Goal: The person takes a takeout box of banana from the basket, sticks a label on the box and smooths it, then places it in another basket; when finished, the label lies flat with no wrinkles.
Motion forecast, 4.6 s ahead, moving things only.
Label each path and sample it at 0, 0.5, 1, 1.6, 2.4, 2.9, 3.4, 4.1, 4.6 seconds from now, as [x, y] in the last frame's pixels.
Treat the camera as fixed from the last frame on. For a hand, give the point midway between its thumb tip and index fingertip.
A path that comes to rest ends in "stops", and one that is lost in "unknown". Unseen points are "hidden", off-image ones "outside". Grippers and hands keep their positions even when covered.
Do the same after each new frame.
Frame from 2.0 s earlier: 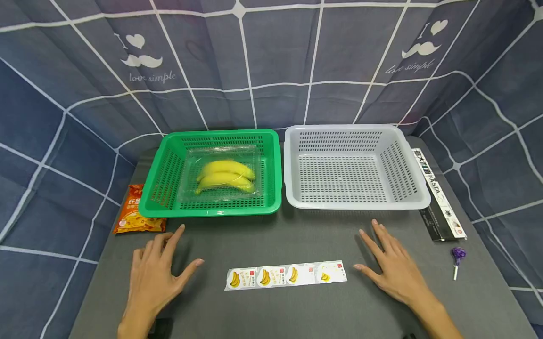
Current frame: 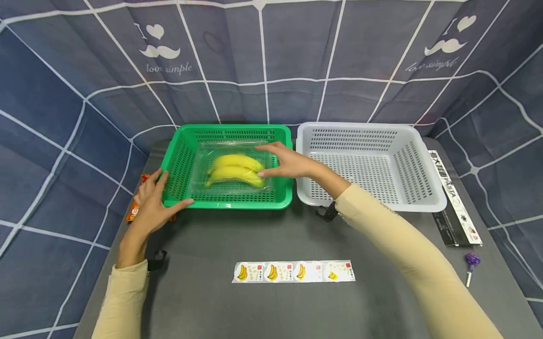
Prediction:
clear plastic box of bananas: [233, 169] [233, 168] [231, 169] [228, 169] [240, 156] [276, 180] [287, 216] [310, 257] [311, 249]
left hand: [173, 186] [173, 186] [174, 185] [174, 185] [170, 184] [172, 185] [171, 184] [173, 184] [219, 243]
right hand: [254, 161] [247, 158] [247, 159] [246, 159] [269, 142] [315, 167] [330, 204] [348, 251] [347, 243]

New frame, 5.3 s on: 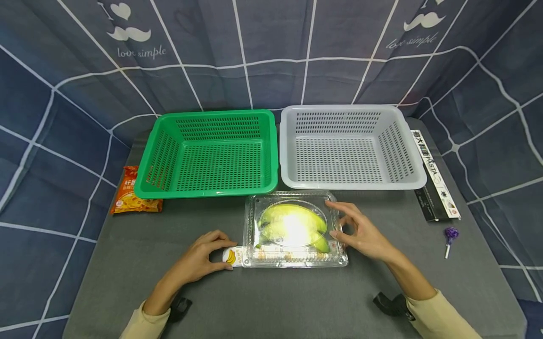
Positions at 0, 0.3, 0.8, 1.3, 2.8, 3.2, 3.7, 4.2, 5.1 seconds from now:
strip of banana labels: [282, 252] [281, 255] [266, 259] [246, 254] [238, 222] [244, 212] [250, 206] [262, 210] [269, 219]
left hand: [232, 260] [231, 262] [225, 266] [210, 257] [202, 208] [212, 203] [226, 200] [244, 205] [253, 203]
right hand: [328, 221] [328, 220] [327, 220] [328, 220] [323, 230] [319, 230] [306, 223] [294, 221] [282, 231]

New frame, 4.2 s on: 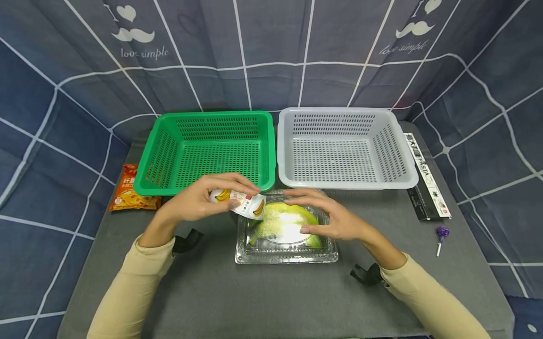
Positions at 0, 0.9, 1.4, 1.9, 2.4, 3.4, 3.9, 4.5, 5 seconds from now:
strip of banana labels: [260, 207] [267, 216] [278, 219] [270, 216] [256, 208] [217, 214] [196, 207] [197, 242] [200, 246]
single banana sticker label: hidden hidden [295, 234] [293, 233] [294, 242] [293, 240] [294, 239] [297, 226] [289, 211]
left hand: [244, 202] [252, 200] [246, 196] [233, 190] [215, 189] [174, 205] [149, 206] [154, 225] [160, 229]
right hand: [291, 218] [279, 228] [281, 222] [283, 222] [292, 222] [298, 251] [296, 255] [299, 229] [289, 215]

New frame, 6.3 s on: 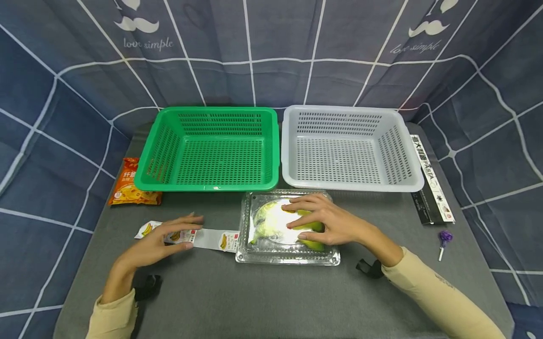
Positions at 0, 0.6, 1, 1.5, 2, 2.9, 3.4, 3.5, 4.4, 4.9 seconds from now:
clear plastic box of bananas: [288, 227] [288, 227] [288, 227] [288, 227] [288, 227] [288, 227] [290, 225] [289, 226] [282, 238] [287, 196]
strip of banana labels: [194, 238] [201, 257] [209, 263] [221, 274] stops
single banana sticker label: [286, 218] [287, 217] [287, 217] [287, 216] [287, 216] [289, 216] [289, 216] [287, 217] [279, 229] [284, 183]
left hand: [191, 239] [204, 259] [197, 251] [199, 252] [221, 232] [245, 226] [248, 226] [248, 226] [231, 233] [229, 189]
right hand: [291, 235] [292, 234] [292, 233] [292, 235] [296, 228] [294, 227] [295, 228] [299, 225] [397, 175] [393, 163]

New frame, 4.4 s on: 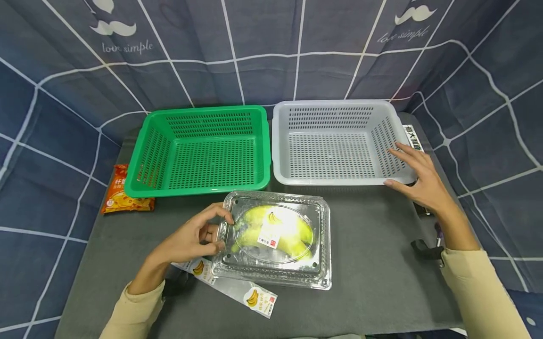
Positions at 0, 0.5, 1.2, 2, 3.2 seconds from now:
clear plastic box of bananas: [274, 238] [276, 196] [315, 131] [329, 139] [335, 145]
single banana sticker label: [271, 230] [272, 183] [313, 118] [334, 130] [335, 134]
left hand: [222, 237] [217, 192] [268, 125] [302, 130] [304, 141]
right hand: [389, 168] [385, 156] stops

